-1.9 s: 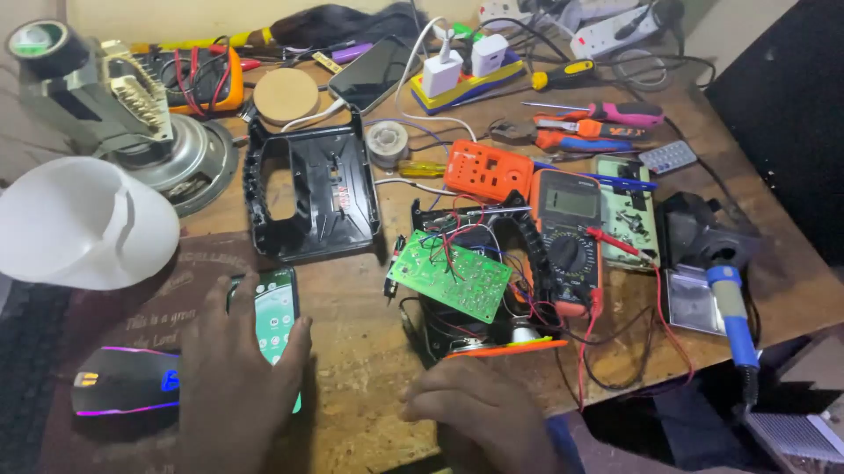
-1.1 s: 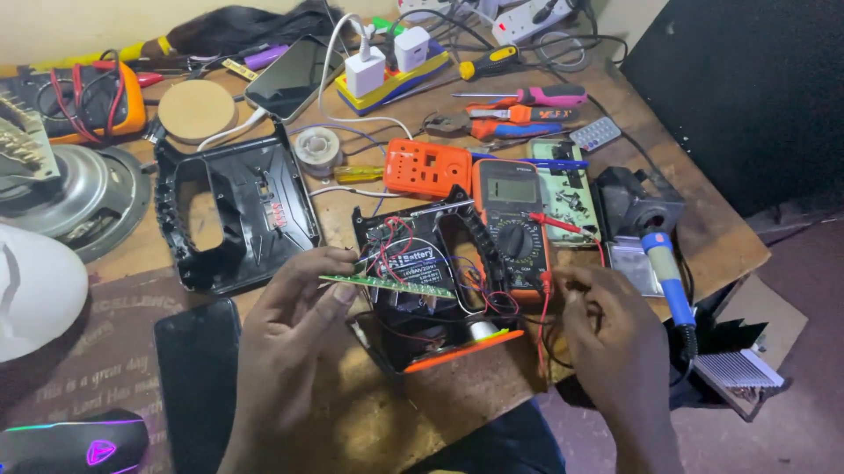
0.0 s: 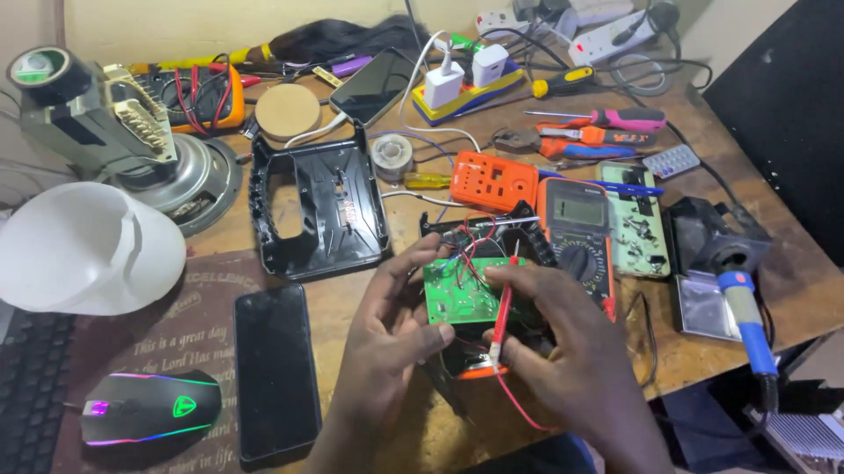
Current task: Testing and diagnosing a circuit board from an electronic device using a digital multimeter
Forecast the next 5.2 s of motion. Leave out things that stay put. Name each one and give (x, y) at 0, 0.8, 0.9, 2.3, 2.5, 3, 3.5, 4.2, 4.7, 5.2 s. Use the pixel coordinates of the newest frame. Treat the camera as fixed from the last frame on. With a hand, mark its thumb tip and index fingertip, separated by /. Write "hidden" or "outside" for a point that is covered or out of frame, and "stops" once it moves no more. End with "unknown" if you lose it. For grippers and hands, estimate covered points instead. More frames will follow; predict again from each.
green and yellow circuit board: (472, 290) (463, 290) (462, 291) (463, 292) (463, 294) (462, 294) (464, 295) (467, 292) (490, 275) (463, 300)
red multimeter probe: (502, 313) (536, 313) (533, 314) (529, 339) (526, 340) (539, 334) (537, 332) (558, 328) (595, 318) (565, 322)
left hand: (454, 335)/(433, 260) (437, 297)/(432, 263) (448, 306)/(434, 251) (459, 328)/(425, 243) (459, 324)/(427, 241) (461, 327)/(429, 244) (458, 325)/(431, 246) (459, 325)/(428, 247) (445, 303)/(424, 243) (437, 308)/(427, 268)
right hand: (508, 342)/(490, 275) (503, 304)/(497, 285) (498, 302)/(493, 288) (496, 347)/(488, 333) (495, 347)/(489, 336) (509, 344)/(505, 326) (512, 341)/(500, 327) (529, 319)/(521, 304) (566, 285)/(561, 298) (534, 309)/(522, 287)

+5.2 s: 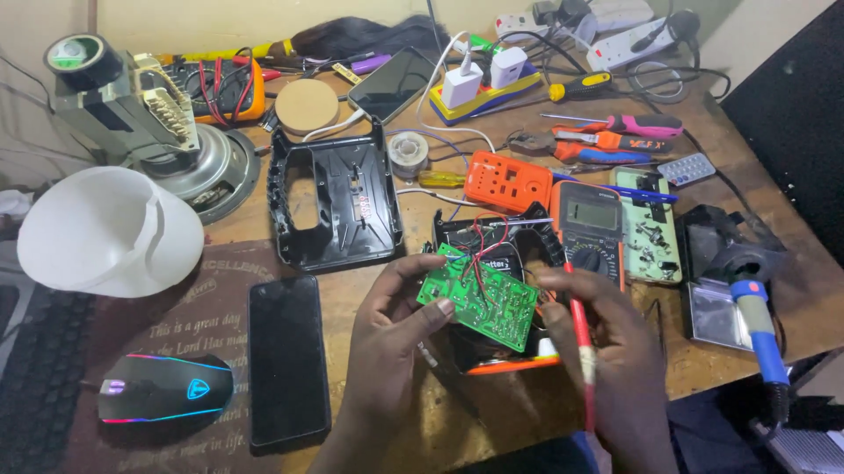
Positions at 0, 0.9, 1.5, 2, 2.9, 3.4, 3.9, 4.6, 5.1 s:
green and yellow circuit board: (479, 296) (477, 295) (476, 295) (475, 295) (498, 278) (492, 268) stops
red multimeter probe: (579, 323) (563, 314) (565, 316) (564, 317) (591, 308) (589, 304) (567, 310) (572, 320) (574, 317)
left hand: (452, 304)/(443, 264) (434, 302)/(436, 254) (422, 300)/(439, 253) (419, 297)/(438, 253) (436, 285)/(446, 260) (425, 274)/(433, 294) (424, 272)/(449, 273) (454, 296)/(428, 236) (456, 299)/(430, 240)
right hand: (547, 309)/(536, 287) (531, 308)/(532, 290) (533, 308)/(532, 294) (533, 308)/(530, 292) (546, 298)/(553, 274) (542, 293)/(550, 259) (526, 310)/(539, 289) stops

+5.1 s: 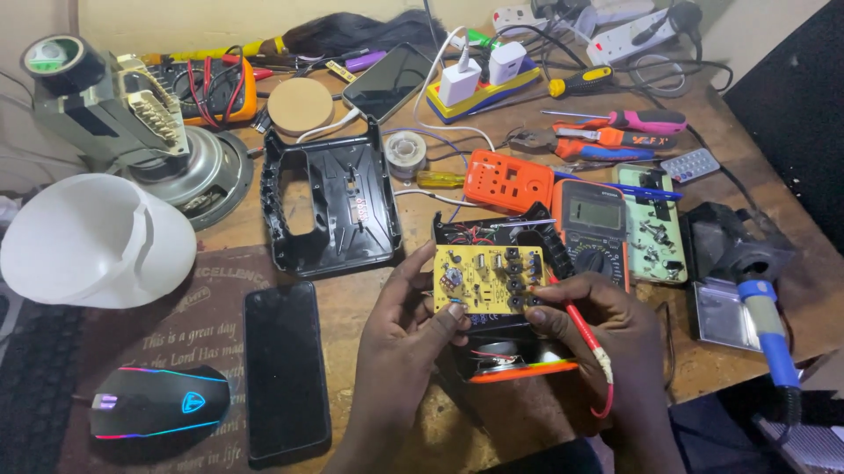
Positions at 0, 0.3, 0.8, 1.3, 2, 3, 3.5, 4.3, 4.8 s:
left hand: (458, 308)/(430, 246) (459, 308)/(431, 247) (461, 311)/(434, 251) (462, 310)/(433, 252) (468, 319)/(434, 258) (469, 325)/(435, 287) (468, 321)/(436, 288) (470, 326)/(439, 278) (465, 321)/(438, 269)
right hand: (527, 316)/(538, 297) (528, 315)/(537, 298) (551, 305)/(546, 304) (552, 301)/(545, 295) (536, 306)/(548, 293) (539, 305)/(554, 294) (540, 309)/(552, 302) (537, 305)/(554, 299) (543, 299)/(555, 298)

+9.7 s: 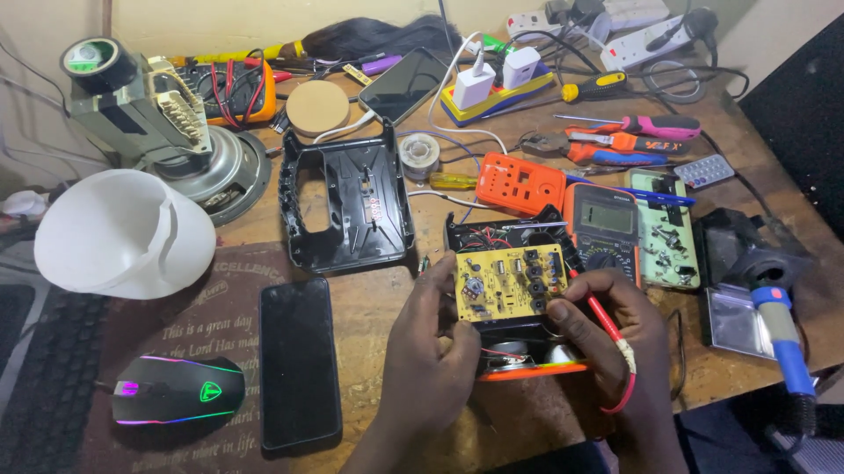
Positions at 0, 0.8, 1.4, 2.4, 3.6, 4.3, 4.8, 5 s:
green and yellow circuit board: (510, 283) (511, 282) (513, 281) (510, 286) (517, 283) (483, 306) (469, 287) (522, 280)
red multimeter probe: (604, 319) (605, 318) (605, 317) (602, 321) (610, 325) (537, 402) (545, 330) (571, 317)
left hand: (465, 319)/(454, 258) (464, 320)/(454, 257) (469, 324)/(457, 260) (484, 314)/(487, 305) (490, 315)/(478, 297) (476, 310)/(466, 252) (479, 303)/(467, 263) (482, 307)/(487, 283)
right hand: (553, 305)/(569, 306) (555, 304)/(571, 302) (557, 303)/(568, 299) (550, 312)/(569, 313) (556, 313)/(580, 311) (519, 385)/(506, 391) (507, 341)/(513, 292) (535, 292)/(534, 283)

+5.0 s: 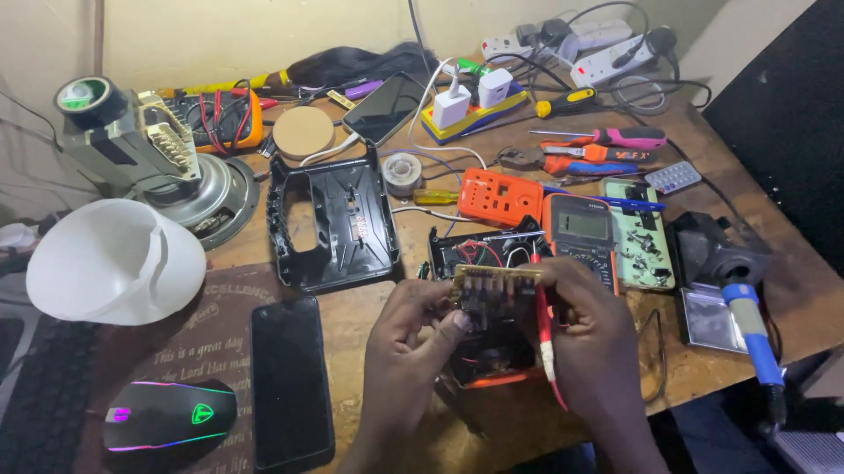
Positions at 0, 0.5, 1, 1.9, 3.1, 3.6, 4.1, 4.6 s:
green and yellow circuit board: (497, 287) (450, 274) (454, 288) (483, 252) (499, 259) (505, 262) (474, 284) (468, 291)
red multimeter probe: (543, 320) (540, 339) (526, 333) (534, 332) (533, 353) (528, 339) (601, 314) (566, 356)
left hand: (462, 316)/(466, 293) (462, 311)/(454, 273) (472, 315)/(461, 280) (481, 309)/(480, 273) (478, 314)/(480, 277) (472, 308)/(472, 285) (423, 280)/(436, 265) (427, 264)/(448, 246)
right hand: (510, 298)/(508, 289) (494, 308)/(502, 318) (497, 297)/(496, 306) (506, 294)/(510, 307) (497, 303)/(500, 317) (490, 307)/(500, 311) (566, 287)/(562, 268) (511, 337)/(512, 331)

